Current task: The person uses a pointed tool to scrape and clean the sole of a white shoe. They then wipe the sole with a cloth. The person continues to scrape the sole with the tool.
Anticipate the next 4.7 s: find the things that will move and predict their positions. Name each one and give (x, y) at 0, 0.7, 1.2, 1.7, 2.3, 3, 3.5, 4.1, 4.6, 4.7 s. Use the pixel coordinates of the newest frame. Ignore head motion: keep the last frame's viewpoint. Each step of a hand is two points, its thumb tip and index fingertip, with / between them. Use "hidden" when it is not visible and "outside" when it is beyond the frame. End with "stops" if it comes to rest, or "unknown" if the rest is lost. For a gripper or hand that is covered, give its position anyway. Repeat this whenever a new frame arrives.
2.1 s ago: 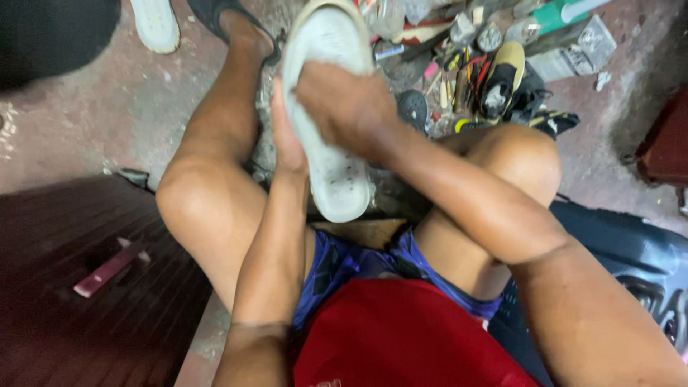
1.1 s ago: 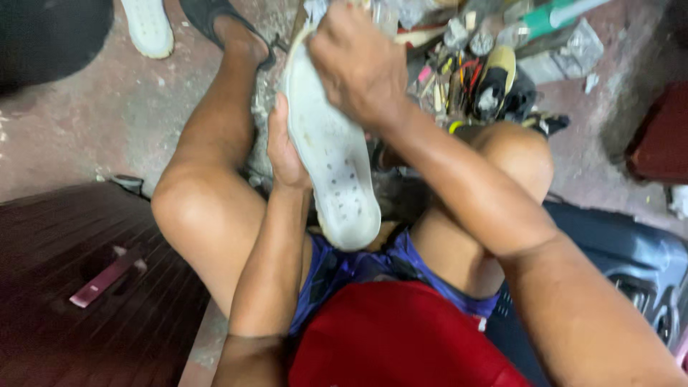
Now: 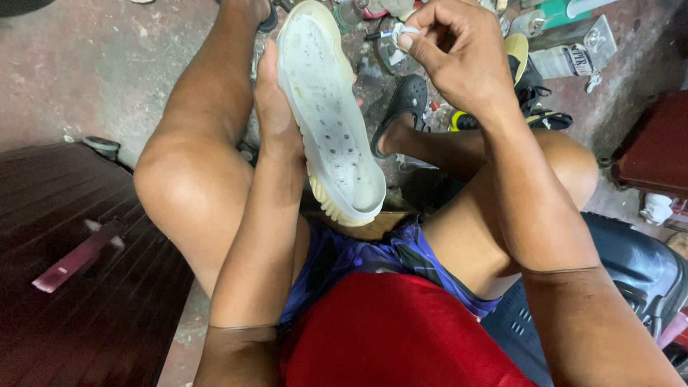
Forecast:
white shoe sole: (327, 113) (286, 77) (265, 54) (311, 38) (256, 26) (260, 25) (249, 34) (198, 42) (228, 34) (231, 33)
small white cloth: (403, 34) (371, 92) (349, 132) (347, 62) (300, 132) (303, 119) (306, 107) (319, 84) (283, 143) (277, 153)
left hand: (264, 45)/(326, 40) (212, 31)/outside (170, 42)/outside (274, 65)/(323, 47) (227, 67)/(297, 39) (205, 64)/(291, 34) (202, 72)/(279, 34) (161, 84)/(252, 31) (188, 83)/(273, 21) (194, 82)/(274, 18)
right hand: (405, 46)/(411, 46) (357, 149)/(343, 134) (339, 144)/(340, 133) (356, 68)/(364, 53) (307, 131)/(304, 123) (341, 123)/(331, 113) (316, 112)/(316, 102) (340, 97)/(335, 84) (298, 130)/(297, 124) (285, 148)/(279, 145)

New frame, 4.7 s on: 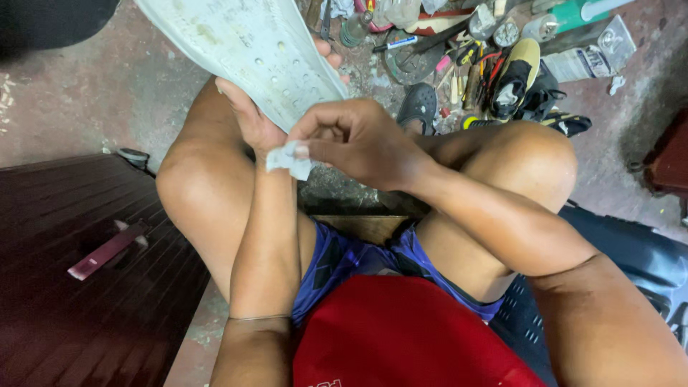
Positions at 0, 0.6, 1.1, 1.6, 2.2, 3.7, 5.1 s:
white shoe sole: (249, 45) (268, 38) (293, 42) (305, 42) (266, 44) (342, 97) (275, 63)
small white cloth: (289, 159) hidden hidden hidden (355, 109) hidden (343, 106)
left hand: (214, 91)/(291, 31) (224, 84)/(301, 35) (263, 59)/(286, 26) (275, 50)/(287, 17) (212, 58)/(297, 27) (296, 77)/(364, 78) (233, 51)/(245, 35)
right hand: (297, 155)/(291, 152) (342, 132)/(327, 121) (394, 96)/(358, 64) (367, 141)/(331, 105) (359, 114)/(345, 92) (363, 18)/(367, 2) (528, 74)/(538, 57)

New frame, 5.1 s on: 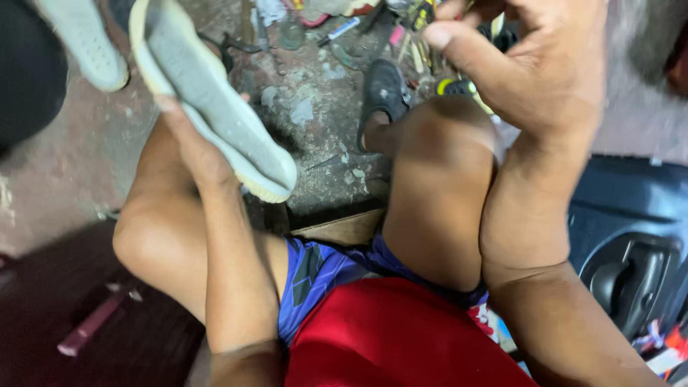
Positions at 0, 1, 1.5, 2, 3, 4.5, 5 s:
white shoe sole: (210, 99) (311, 151) (350, 105) (301, 139) (347, 277) (353, 258) (356, 262)
pointed metal scraping tool: hidden hidden hidden hidden (397, 160) (375, 185) (371, 167)
left hand: (157, 109)/(176, 80) (263, 129)/(304, 116) (312, 63)/(344, 58) (239, 141)/(292, 101) (308, 231)/(343, 215) (326, 230)/(331, 179) (329, 232)/(331, 178)
right hand: (435, 43)/(441, 20) (348, 63)/(353, 65) (292, 112)/(294, 112) (413, 96)/(413, 93) (413, 165)/(411, 152) (387, 190)/(389, 181) (397, 179)/(391, 166)

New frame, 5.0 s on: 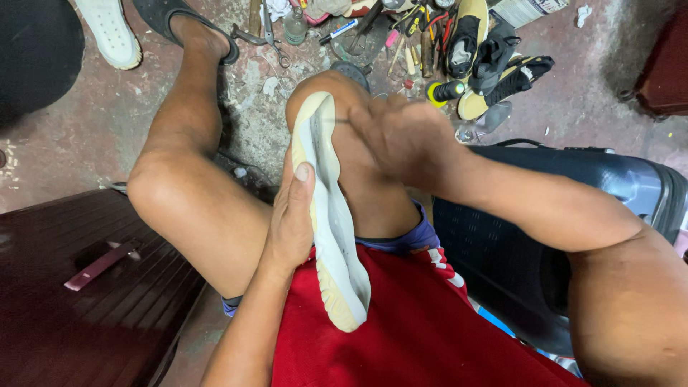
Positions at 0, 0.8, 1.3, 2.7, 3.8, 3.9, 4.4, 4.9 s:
white shoe sole: (329, 210) (243, 218) (213, 141) (275, 77) (298, 74) (296, 76) (302, 76) (306, 73)
pointed metal scraping tool: (348, 121) (364, 106) (367, 121) (355, 139) (353, 121) (355, 117) (350, 126) (350, 131)
left hand: (301, 169)/(309, 130) (271, 195)/(304, 185) (283, 193)/(260, 111) (297, 135)/(297, 88) (310, 116)/(305, 68) (307, 116)/(305, 71) (314, 112)/(307, 65) (315, 108)/(305, 57)
right hand: (374, 135)/(368, 121) (356, 126)/(364, 124) (360, 135)/(365, 134) (379, 145)/(373, 134) (379, 126)/(377, 121) (376, 123)/(381, 121) (381, 136)/(370, 122) (379, 137)/(370, 127)

